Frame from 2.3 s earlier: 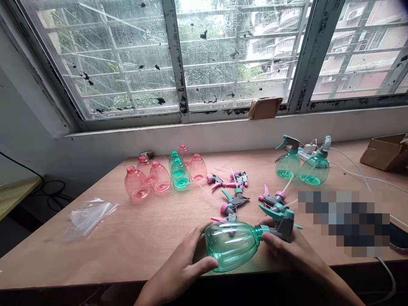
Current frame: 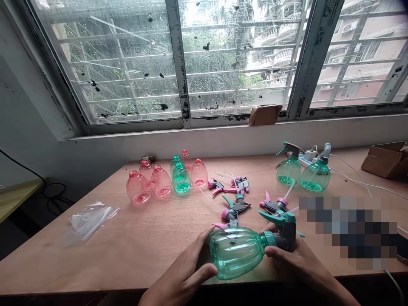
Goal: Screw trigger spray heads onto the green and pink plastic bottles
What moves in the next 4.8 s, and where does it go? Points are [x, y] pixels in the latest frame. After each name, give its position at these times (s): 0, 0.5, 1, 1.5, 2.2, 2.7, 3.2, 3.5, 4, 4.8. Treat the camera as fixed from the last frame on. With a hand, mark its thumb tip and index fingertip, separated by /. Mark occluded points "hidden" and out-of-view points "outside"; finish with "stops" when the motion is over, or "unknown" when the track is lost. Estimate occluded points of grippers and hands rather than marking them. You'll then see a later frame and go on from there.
teal and grey trigger spray head: [282, 230] [282, 231] [284, 231] [284, 231] [285, 233] [285, 233] [287, 234] [289, 235] [289, 235] [290, 238]
left hand: [220, 269]/[218, 227] [222, 293]/[214, 224] [219, 285]/[214, 224] [219, 281]/[215, 226] [220, 279]/[216, 229] [221, 277]/[219, 228] [220, 272]/[218, 228] [220, 269]/[220, 232] [221, 285]/[216, 228] [220, 274]/[216, 228]

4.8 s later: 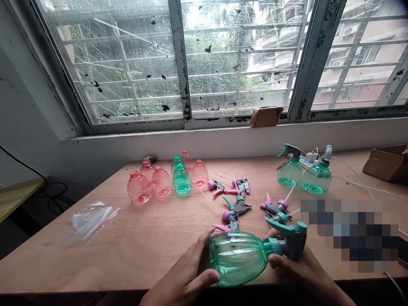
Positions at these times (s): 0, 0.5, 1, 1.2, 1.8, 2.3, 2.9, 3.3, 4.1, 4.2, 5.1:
left hand: [220, 276]/[217, 229] [220, 275]/[217, 228] [222, 290]/[214, 226] [217, 270]/[213, 227] [220, 277]/[214, 225] [219, 276]/[214, 227] [221, 279]/[217, 228] [223, 283]/[217, 228] [223, 297]/[216, 228] [225, 302]/[217, 228] [222, 284]/[214, 226]
right hand: [267, 252]/[267, 243] [265, 254]/[264, 245] [266, 252]/[265, 244] [266, 254]/[265, 244] [266, 256]/[267, 245] [265, 260]/[266, 246] [265, 259]/[265, 246] [264, 259]/[265, 246] [264, 260]/[265, 246] [264, 259]/[265, 246] [266, 256]/[266, 245]

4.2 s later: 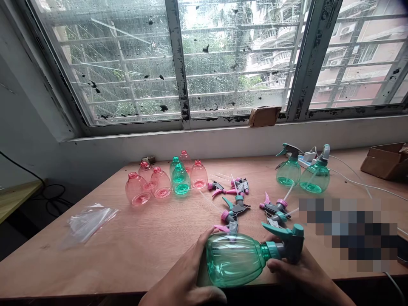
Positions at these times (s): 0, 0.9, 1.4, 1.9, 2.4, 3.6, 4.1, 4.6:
left hand: [224, 304]/[216, 228] [221, 285]/[212, 227] [219, 281]/[213, 227] [218, 276]/[215, 228] [220, 285]/[215, 229] [217, 274]/[215, 228] [223, 287]/[216, 228] [222, 297]/[214, 227]

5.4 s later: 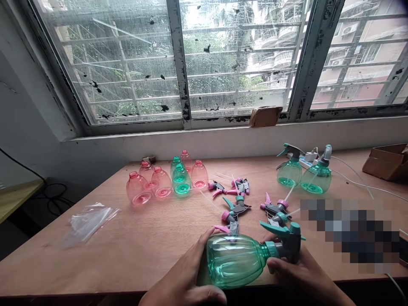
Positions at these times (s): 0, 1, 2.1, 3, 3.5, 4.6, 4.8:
left hand: outside/[217, 229] [224, 300]/[215, 229] [219, 295]/[216, 228] [219, 301]/[214, 229] [222, 291]/[214, 229] [219, 279]/[216, 229] [221, 291]/[214, 228]

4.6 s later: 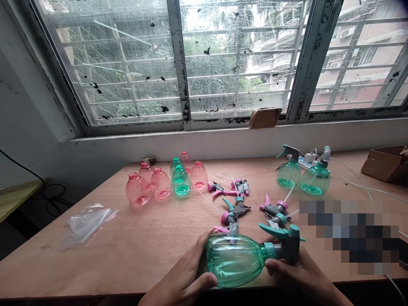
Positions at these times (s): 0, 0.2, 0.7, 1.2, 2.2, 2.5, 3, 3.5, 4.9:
green plastic bottle: [235, 261] [236, 261] [236, 261] [237, 260] [233, 256] [233, 256] [234, 256] [232, 257] [226, 250]
teal and grey trigger spray head: [286, 244] [288, 243] [289, 245] [288, 242] [288, 248] [286, 248] [283, 240] [283, 243] [276, 242]
left hand: [219, 281]/[215, 230] [221, 293]/[214, 230] [216, 275]/[213, 230] [219, 303]/[216, 231] [216, 273]/[212, 228] [218, 281]/[214, 227] [221, 288]/[214, 229] [221, 294]/[207, 224] [215, 265]/[209, 226]
right hand: [262, 259]/[262, 247] [263, 257]/[262, 245] [264, 258]/[262, 246] [265, 259]/[262, 247] [261, 257]/[261, 249] [261, 254]/[261, 250] [261, 247]/[262, 248] [259, 251]/[268, 269] [267, 240]/[258, 248]

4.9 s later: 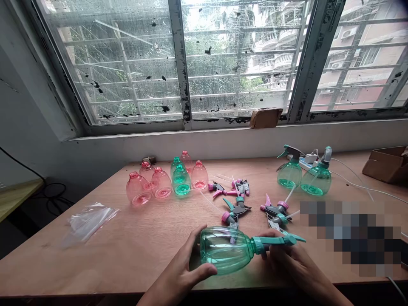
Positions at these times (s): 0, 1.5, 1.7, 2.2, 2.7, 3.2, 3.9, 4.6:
green plastic bottle: [226, 250] [235, 249] [243, 247] [278, 179] [270, 180] stops
teal and grey trigger spray head: [277, 242] [278, 227] [280, 212] [275, 153] stops
green plastic bottle: [182, 181] [182, 181] [182, 181] [182, 181] [182, 181] [182, 181] [187, 225] [215, 251]
left hand: [216, 265]/[210, 226] [227, 293]/[214, 227] [227, 299]/[218, 231] [224, 286]/[223, 236] [226, 291]/[226, 252] [224, 284]/[227, 255] [197, 235]/[176, 210] [222, 286]/[211, 227]
right hand: [268, 240]/[259, 248] [263, 239]/[261, 233] [271, 227]/[268, 227] [271, 161]/[280, 164] [265, 166]/[278, 163] [199, 178]/[196, 170] [176, 216]/[174, 198] [269, 231]/[270, 216]

